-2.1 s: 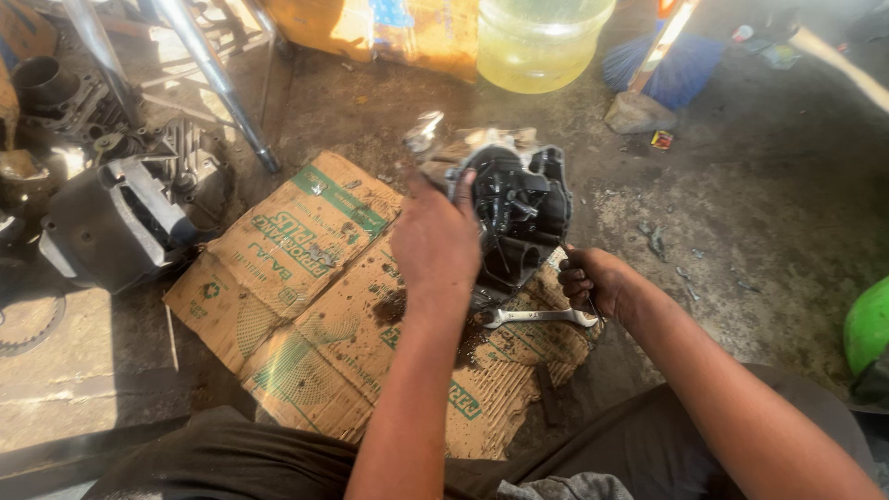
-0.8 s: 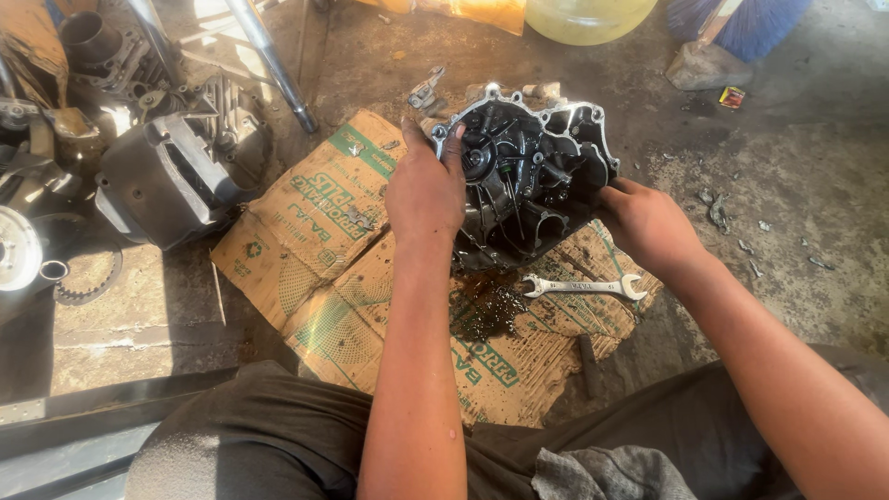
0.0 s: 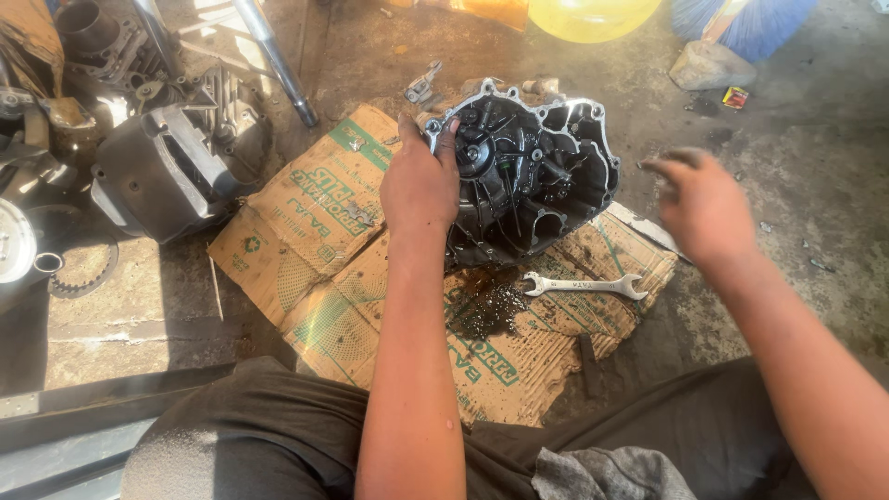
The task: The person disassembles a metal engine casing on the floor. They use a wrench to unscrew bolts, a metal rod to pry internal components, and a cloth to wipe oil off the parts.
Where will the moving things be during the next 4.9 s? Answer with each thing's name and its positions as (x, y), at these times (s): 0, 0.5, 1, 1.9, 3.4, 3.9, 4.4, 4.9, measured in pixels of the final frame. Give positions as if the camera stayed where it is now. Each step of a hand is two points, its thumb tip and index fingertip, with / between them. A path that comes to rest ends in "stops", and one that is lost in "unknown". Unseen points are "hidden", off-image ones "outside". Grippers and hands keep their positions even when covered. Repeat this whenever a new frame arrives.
black metal engine casing: (525, 175) (523, 174) (523, 177) (498, 174) (481, 168) (500, 168) (493, 162) (490, 162)
left hand: (449, 123)/(394, 116) (448, 123)/(395, 118) (446, 125)/(399, 119) (410, 123)/(394, 141) (394, 135)/(398, 173) (415, 122)/(406, 144) (403, 128)/(398, 158) (401, 125)/(392, 148)
right hand: (665, 189)/(650, 160) (597, 218)/(594, 203) (607, 224)/(590, 208) (614, 203)/(581, 190) (604, 168)/(610, 154) (613, 172)/(604, 179) (608, 170)/(604, 172) (594, 287)/(587, 262)

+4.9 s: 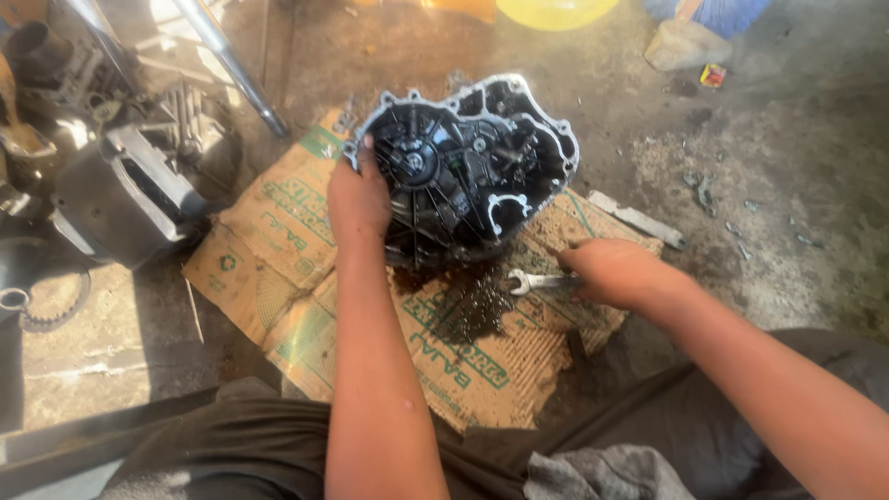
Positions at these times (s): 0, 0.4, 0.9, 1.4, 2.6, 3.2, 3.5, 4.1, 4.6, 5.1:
black metal engine casing: (461, 169) (436, 173) (439, 175) (438, 176) (439, 181) (432, 188) (436, 183) (438, 174) (439, 183) (444, 183)
silver open-ended wrench: (563, 282) (555, 275) (612, 147) (584, 158) (563, 194) (555, 192) (583, 160) (592, 155) (607, 117) (581, 149)
left hand: (364, 139)/(359, 162) (341, 154)/(352, 184) (343, 159)/(360, 196) (343, 161)/(356, 192) (343, 164)/(355, 194) (335, 164)/(342, 173) (339, 167)/(352, 197) (341, 162)/(365, 203) (343, 163)/(353, 191) (345, 169)/(364, 204)
right hand: (577, 290)/(568, 264) (574, 285)/(557, 264) (611, 147)/(609, 164) (572, 164)/(574, 175) (567, 189)/(576, 189) (572, 201)/(566, 192) (585, 186)/(584, 179) (585, 160)/(592, 175) (591, 111)/(588, 129) (580, 154)/(574, 151)

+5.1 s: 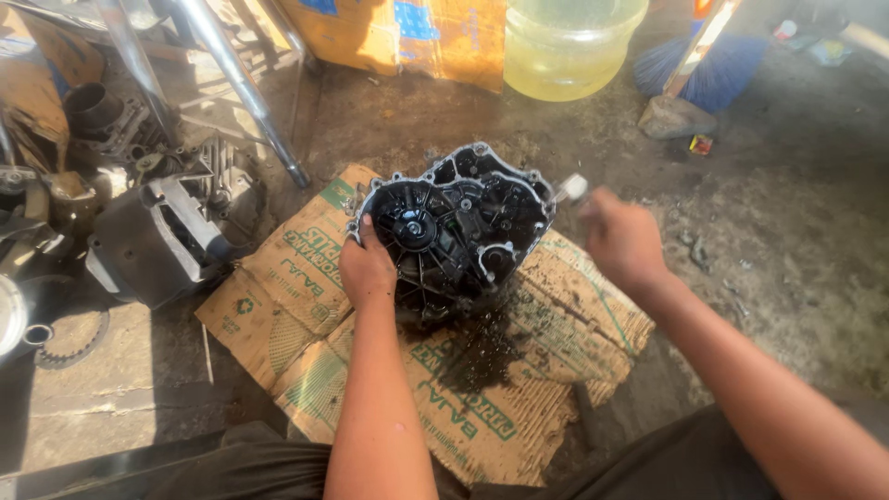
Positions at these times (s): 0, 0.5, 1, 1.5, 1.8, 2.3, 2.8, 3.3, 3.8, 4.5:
black metal engine casing: (456, 231) (461, 236) (466, 231) (502, 241) (503, 240) (488, 245) (471, 244) (449, 256) (450, 240) (447, 242)
silver open-ended wrench: (586, 203) (573, 247) (593, 243) (583, 289) (603, 286) (641, 273) (612, 299) (596, 277) (574, 284) (570, 284)
left hand: (363, 215)/(378, 248) (368, 209)/(368, 226) (376, 196)/(374, 213) (425, 197)/(390, 202) (421, 198)/(401, 207) (413, 244)/(377, 227) (403, 279)/(394, 293) (518, 305)/(501, 290) (502, 286)/(495, 285) (493, 288)/(496, 278)
right hand: (587, 208)/(581, 205) (566, 241)/(586, 256) (594, 244)/(603, 247) (600, 299)/(596, 287) (600, 298)/(609, 288) (640, 273)/(648, 278) (604, 301)/(615, 294) (588, 280)/(600, 276) (576, 291)/(581, 281) (573, 291)/(578, 283)

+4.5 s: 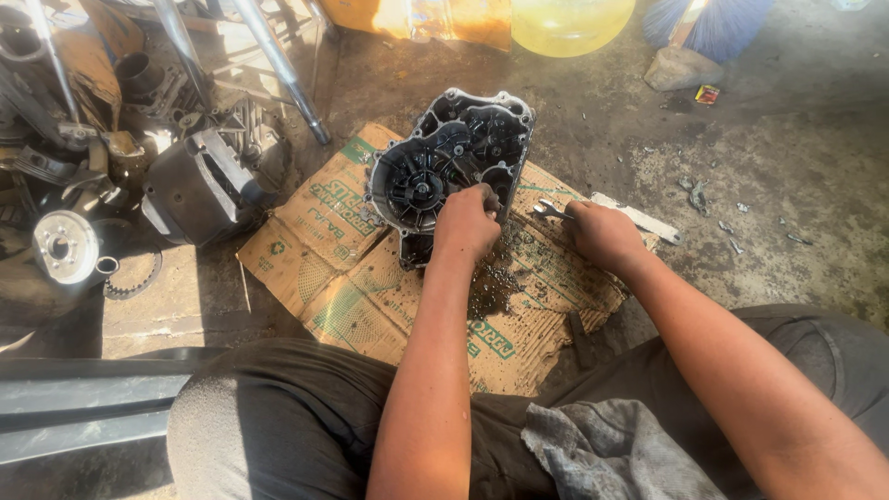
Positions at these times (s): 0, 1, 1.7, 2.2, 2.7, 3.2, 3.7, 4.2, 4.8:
silver open-ended wrench: (564, 214) (602, 219) stops
left hand: (490, 213)/(494, 205) (497, 215)/(496, 205) (499, 215)/(499, 210) (511, 236)/(513, 223) (496, 209)/(496, 206) (500, 212)/(503, 203) (509, 208)/(508, 202) (508, 204)/(496, 196) (504, 179)/(502, 173)
right hand: (569, 225)/(575, 219) (518, 219)/(512, 203) (517, 219)/(514, 205) (524, 222)/(524, 210) (520, 212)/(508, 201) (526, 202)/(517, 193) (534, 188)/(527, 155) (530, 181)/(519, 157) (532, 163)/(512, 157)

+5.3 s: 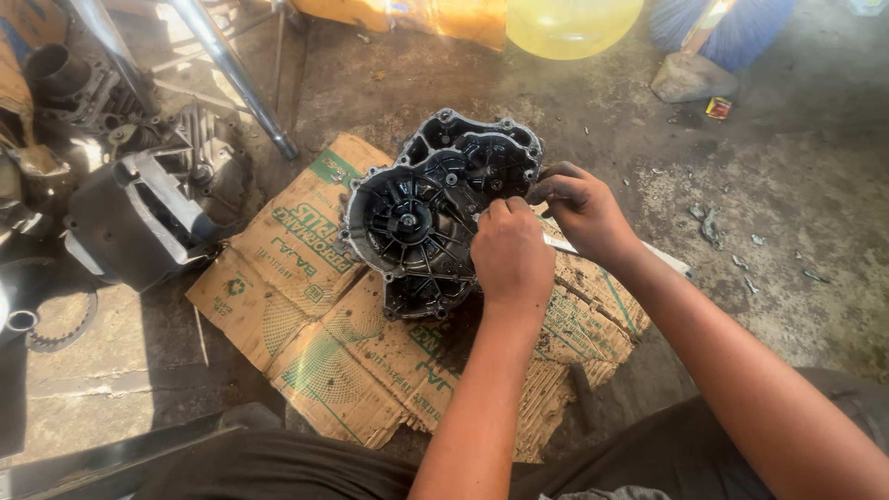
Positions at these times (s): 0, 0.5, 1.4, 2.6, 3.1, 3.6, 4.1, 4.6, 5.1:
black metal engine casing: (440, 208) (445, 206) (447, 204) (464, 207) (459, 210) (465, 207) stops
silver open-ended wrench: (563, 244) (563, 244) (562, 234) (573, 247) (610, 227) (621, 187) (568, 243) (582, 233) (574, 245)
left hand: (521, 226)/(521, 213) (523, 221)/(524, 212) (505, 198)/(502, 190) (536, 219)/(531, 221) (526, 222)/(525, 212) (527, 223)/(533, 217) stops
right hand: (549, 197)/(534, 199) (575, 211)/(567, 203) (578, 241)/(577, 230) (579, 261)/(589, 246) (603, 240)/(604, 230) (602, 195)/(606, 213) (586, 237)/(594, 244) (584, 234)/(592, 233) (574, 252)/(581, 248)

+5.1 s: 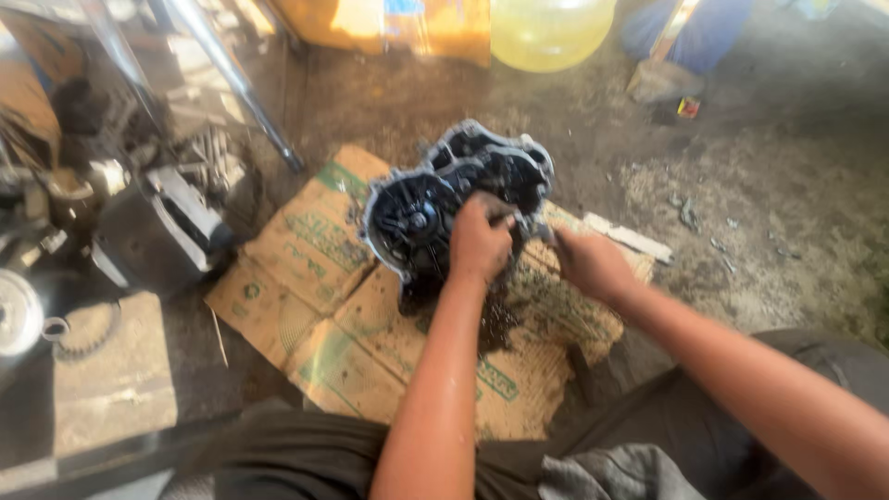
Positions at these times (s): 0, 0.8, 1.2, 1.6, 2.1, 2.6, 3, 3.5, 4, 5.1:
silver open-ended wrench: (551, 236) (564, 221) (546, 234) (566, 210) (575, 202) (573, 207) (565, 216) (551, 220) (552, 225) (582, 274)
left hand: (511, 227)/(510, 218) (506, 221)/(506, 213) (504, 216)/(503, 209) (498, 207)/(501, 198) (510, 217)/(512, 205) (513, 217)/(515, 204) (512, 216)/(516, 202) (513, 216)/(514, 205) (505, 218)/(513, 205) (503, 217)/(510, 207)
right hand: (555, 248)/(561, 243) (565, 227)/(569, 235) (553, 244)/(549, 241) (569, 214)/(571, 224) (569, 204)/(575, 219) (567, 213)/(574, 221) (560, 219)/(570, 226) (559, 227)/(573, 231) (564, 232)/(573, 236) (611, 211)/(613, 201)

